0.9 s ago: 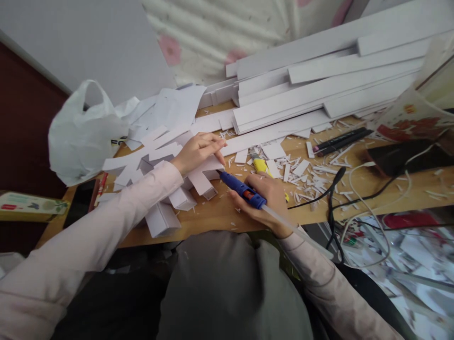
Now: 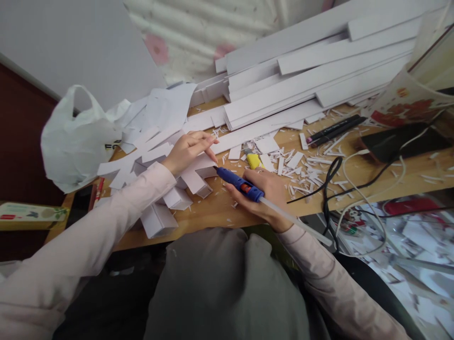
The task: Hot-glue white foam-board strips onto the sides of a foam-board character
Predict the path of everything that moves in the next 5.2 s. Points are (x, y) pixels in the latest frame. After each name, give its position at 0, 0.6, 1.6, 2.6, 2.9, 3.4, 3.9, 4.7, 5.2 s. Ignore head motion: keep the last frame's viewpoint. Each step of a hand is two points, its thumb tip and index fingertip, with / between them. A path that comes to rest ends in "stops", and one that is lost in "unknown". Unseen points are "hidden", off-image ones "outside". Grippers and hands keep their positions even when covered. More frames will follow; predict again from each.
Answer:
blue hot glue gun: (242, 185) (245, 184) (268, 186) (252, 204) (250, 204) (252, 201) (247, 197) (247, 198) (250, 207)
white foam-board character: (162, 176) (163, 174) (168, 179) (184, 172) (185, 171) (184, 172) (185, 172) (184, 172) (180, 174)
left hand: (216, 137)/(217, 158) (217, 139)/(217, 157) (169, 190)/(176, 159) (215, 174)/(192, 187) (216, 175)/(191, 187) (213, 175)/(191, 187) stops
right hand: (227, 184)/(247, 192) (229, 184)/(249, 193) (251, 184)/(250, 195) (235, 205)/(249, 216) (234, 205)/(247, 217) (235, 200)/(253, 213) (231, 196)/(251, 208) (229, 196)/(248, 209) (232, 207)/(249, 220)

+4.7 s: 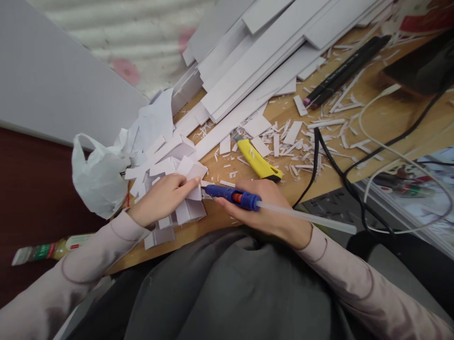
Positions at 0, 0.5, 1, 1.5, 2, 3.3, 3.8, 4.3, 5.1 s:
blue hot glue gun: (235, 196) (239, 205) (240, 211) (288, 192) (312, 142) (302, 113) stops
white foam-board character: (170, 185) (167, 188) (163, 190) (151, 198) (153, 202) (163, 197) (162, 195) stops
small thin foam-board scrap: (227, 183) (227, 183) (227, 183) (227, 183) (227, 183) (227, 186) (213, 178) (211, 184) (213, 189)
left hand: (200, 178)/(186, 196) (199, 178)/(184, 196) (199, 179)/(182, 196) (200, 190)/(181, 198) (201, 188)/(189, 192) (199, 184)/(168, 164) (197, 184)/(163, 165) stops
right hand: (214, 199)/(241, 206) (218, 210)/(245, 218) (222, 215)/(241, 220) (259, 194)/(278, 207) (285, 162)/(299, 154) (229, 186)/(232, 184) (217, 180)/(222, 180) (216, 189)/(220, 190) (223, 197)/(223, 198)

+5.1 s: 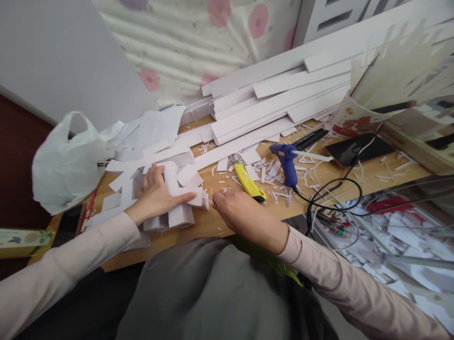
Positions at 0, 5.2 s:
white foam-board character: (153, 193) (152, 206)
left hand: (190, 192)/(159, 166) (209, 183)/(198, 170)
right hand: (219, 206)/(217, 207) (274, 192)/(267, 190)

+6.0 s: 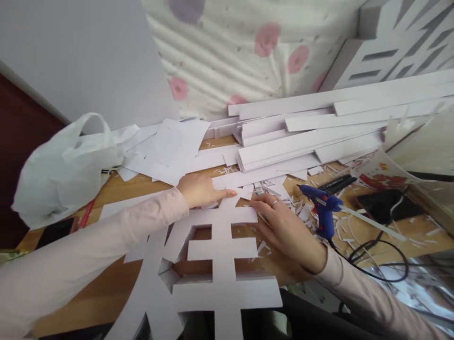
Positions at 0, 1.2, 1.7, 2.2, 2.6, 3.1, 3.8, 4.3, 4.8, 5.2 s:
white foam-board character: (188, 269) (182, 241) (189, 233) (192, 233) (195, 222) (187, 238) (179, 247) (180, 246) (183, 245) (183, 242)
left hand: (240, 193)/(211, 195) (220, 175)/(189, 185) (220, 177)/(192, 184) (219, 179)/(192, 184) (218, 182)/(196, 176) (225, 182)/(206, 183) (223, 181)/(206, 186) (221, 181)/(205, 184) (222, 180)/(202, 179) (223, 179)/(206, 184)
right hand: (258, 219)/(247, 213) (240, 200)/(229, 190) unknown

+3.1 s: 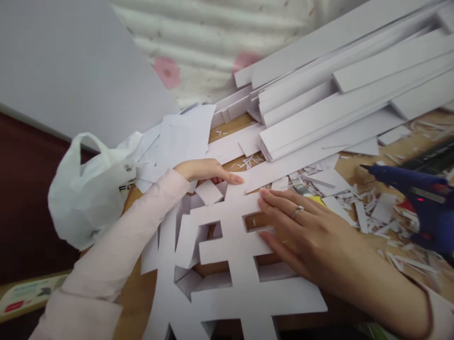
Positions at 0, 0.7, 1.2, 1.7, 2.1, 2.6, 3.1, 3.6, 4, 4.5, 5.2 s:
white foam-board character: (209, 269) (203, 274) (203, 274) (205, 277) (204, 273) (203, 276) (171, 334) hidden hidden hidden hidden
left hand: (246, 184)/(223, 186) (243, 184)/(223, 190) (240, 183)/(222, 188) (242, 182)/(216, 182) (243, 180)/(222, 187) (242, 182)/(223, 182) (206, 201)/(223, 177) unknown
right hand: (265, 228)/(256, 207) (262, 231)/(258, 205) (262, 231)/(257, 202) (266, 231)/(256, 204) (265, 228)/(256, 203) (250, 201)/(264, 207) (244, 224)/(274, 193) unknown

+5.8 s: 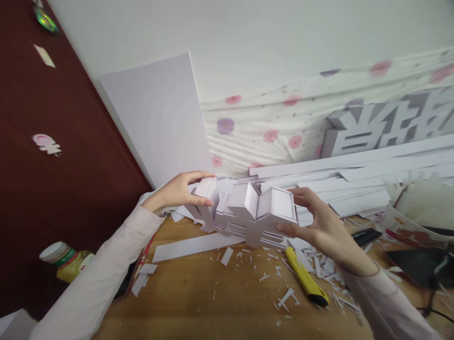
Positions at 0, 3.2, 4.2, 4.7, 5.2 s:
white foam-board character: (240, 215) (225, 254) (223, 265) (220, 270) (220, 263)
left hand: (215, 203)/(215, 178) (251, 271)/(241, 228) (232, 324)/(237, 272) (229, 314)/(244, 275) (225, 311)/(242, 276)
right hand: (273, 222)/(281, 197) (265, 225)/(269, 234) (261, 237)/(267, 239) (264, 238)/(273, 242) (270, 235)/(275, 238)

